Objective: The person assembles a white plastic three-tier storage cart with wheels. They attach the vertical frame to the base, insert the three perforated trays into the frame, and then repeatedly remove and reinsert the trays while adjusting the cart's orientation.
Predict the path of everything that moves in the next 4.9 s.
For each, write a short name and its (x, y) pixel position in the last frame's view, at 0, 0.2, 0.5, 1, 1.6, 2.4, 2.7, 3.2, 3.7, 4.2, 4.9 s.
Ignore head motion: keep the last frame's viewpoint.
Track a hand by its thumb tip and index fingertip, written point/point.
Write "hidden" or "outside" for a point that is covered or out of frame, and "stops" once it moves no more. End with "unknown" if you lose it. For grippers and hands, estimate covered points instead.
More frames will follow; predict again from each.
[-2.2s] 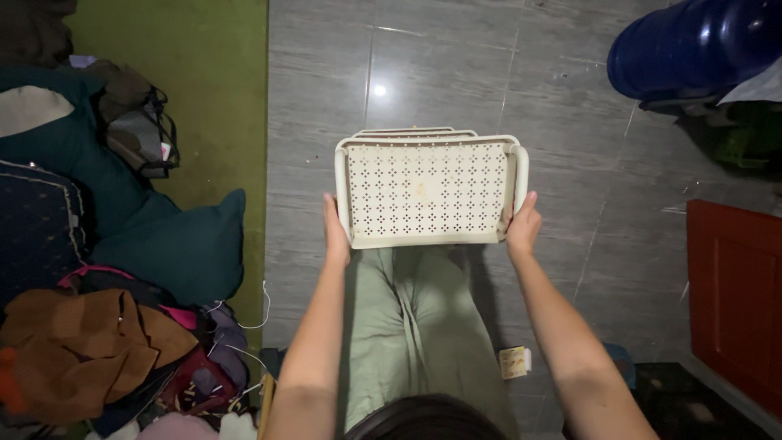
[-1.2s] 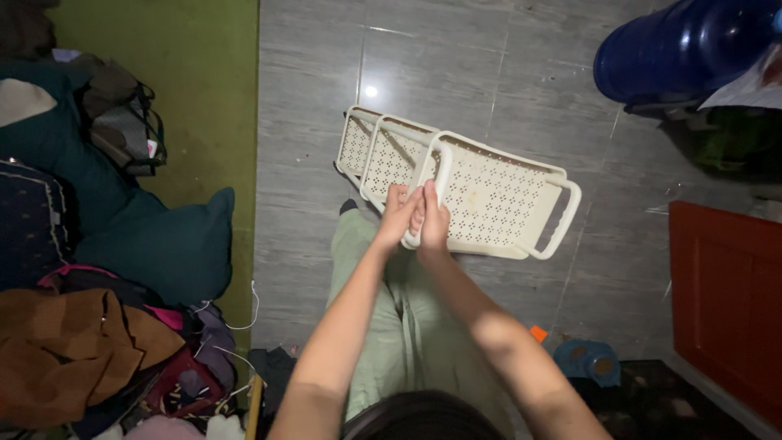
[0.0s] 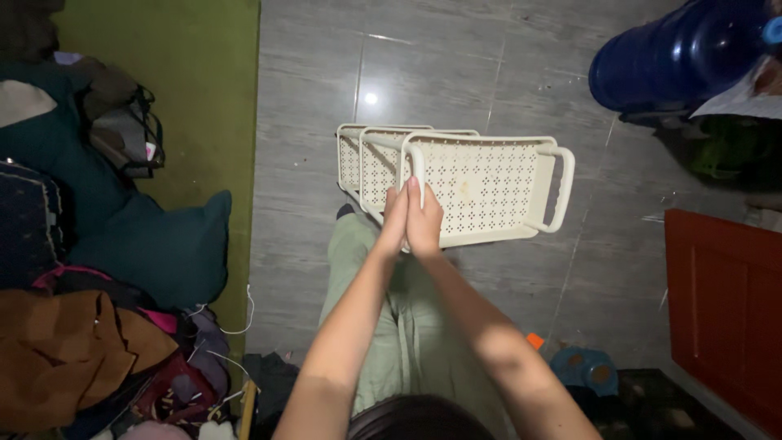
left hand: (407, 182)/(418, 189) (394, 183)/(406, 194) (393, 182)/(402, 194) (384, 190)/(396, 195) (387, 188)/(397, 193) (395, 188)/(406, 189) (394, 185)/(408, 189) (381, 184)/(400, 179) (384, 190)/(397, 181) (380, 181)/(403, 176) (376, 162)/(407, 165)
right hand: (414, 183)/(408, 190) (397, 183)/(395, 191) (395, 180)/(394, 192) (384, 189)/(387, 194) (387, 190)/(391, 195) (393, 193)/(402, 203) (394, 192)/(402, 202) (396, 196)/(404, 201) (401, 203)/(406, 207) (403, 200)/(404, 202) (394, 188)/(393, 199)

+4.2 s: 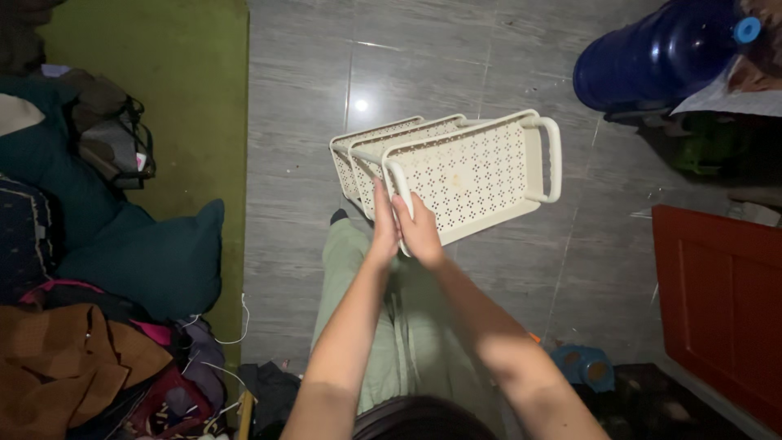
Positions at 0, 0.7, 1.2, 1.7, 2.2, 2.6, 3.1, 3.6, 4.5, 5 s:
white three-tier storage cart: (447, 178) (446, 174) (448, 181) (445, 169) (434, 161) (424, 160) (415, 173) (411, 172) (414, 185) (416, 185)
left hand: (376, 183)/(399, 178) (372, 165)/(403, 167) (375, 174)/(393, 173) (366, 171)/(386, 167) (368, 175)/(355, 160) (335, 140)/(320, 127) (342, 146)/(341, 162) (335, 161)/(335, 166) (341, 171)/(337, 178) (342, 175)/(336, 177)
right hand: (399, 201)/(400, 203) (390, 190)/(390, 201) (395, 202)/(394, 214) (387, 203)/(389, 207) (436, 165)/(438, 161) (511, 150)/(526, 142) (495, 170)/(492, 189) (490, 171)/(491, 181) (483, 188)/(489, 201) (486, 191)/(485, 202)

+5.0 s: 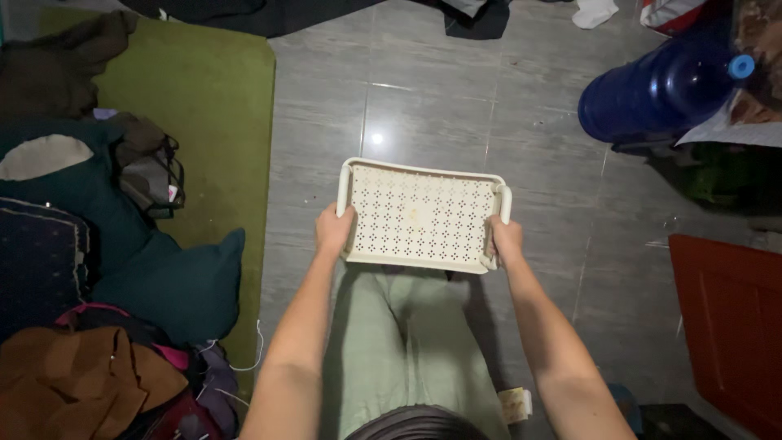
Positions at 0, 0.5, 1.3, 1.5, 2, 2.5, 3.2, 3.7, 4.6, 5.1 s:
white three-tier storage cart: (423, 216) (422, 213) (422, 220) (421, 221) (420, 222) (420, 216) (425, 159) (420, 159) (434, 216) (436, 212)
left hand: (351, 208)/(346, 210) (352, 205)/(347, 211) (349, 210)/(347, 222) (348, 209)/(345, 212) (347, 211)/(344, 219) (331, 222)/(327, 226) (349, 168)/(342, 161) (340, 166)/(332, 158) (362, 216)/(354, 214) (370, 208)/(358, 183)
right hand: (492, 220)/(491, 231) (497, 213)/(497, 220) (495, 218)/(496, 227) (494, 219)/(496, 227) (494, 220)/(494, 228) (513, 249)/(497, 255) (514, 180)/(500, 191) (504, 183)/(493, 194) (508, 261)/(498, 263) (530, 222)/(512, 220)

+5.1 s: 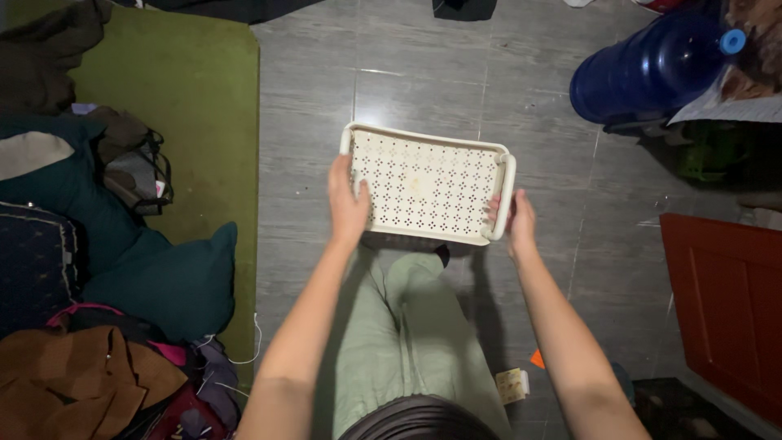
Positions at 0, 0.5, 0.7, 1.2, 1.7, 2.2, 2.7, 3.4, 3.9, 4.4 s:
white three-tier storage cart: (426, 186) (370, 184) (376, 182) (380, 184) (383, 187) (384, 188) (388, 188) (403, 166) (405, 172) (418, 148)
left hand: (361, 183)/(346, 157) (435, 239)/(441, 228) (434, 244)/(434, 231) (442, 255)/(438, 244) (449, 248)/(451, 231) (452, 249)/(450, 233) (367, 229)/(360, 214) (407, 247)/(399, 235) (400, 225)/(404, 212) (403, 206)/(409, 194)
right hand: (521, 192)/(503, 192) (459, 203)/(449, 200) (464, 205)/(463, 199) (457, 208)/(448, 223) (467, 201)/(456, 221) (469, 201)/(466, 208) (455, 240)/(453, 228) (423, 249)/(432, 239) (433, 225)/(435, 220) (423, 203)/(428, 194)

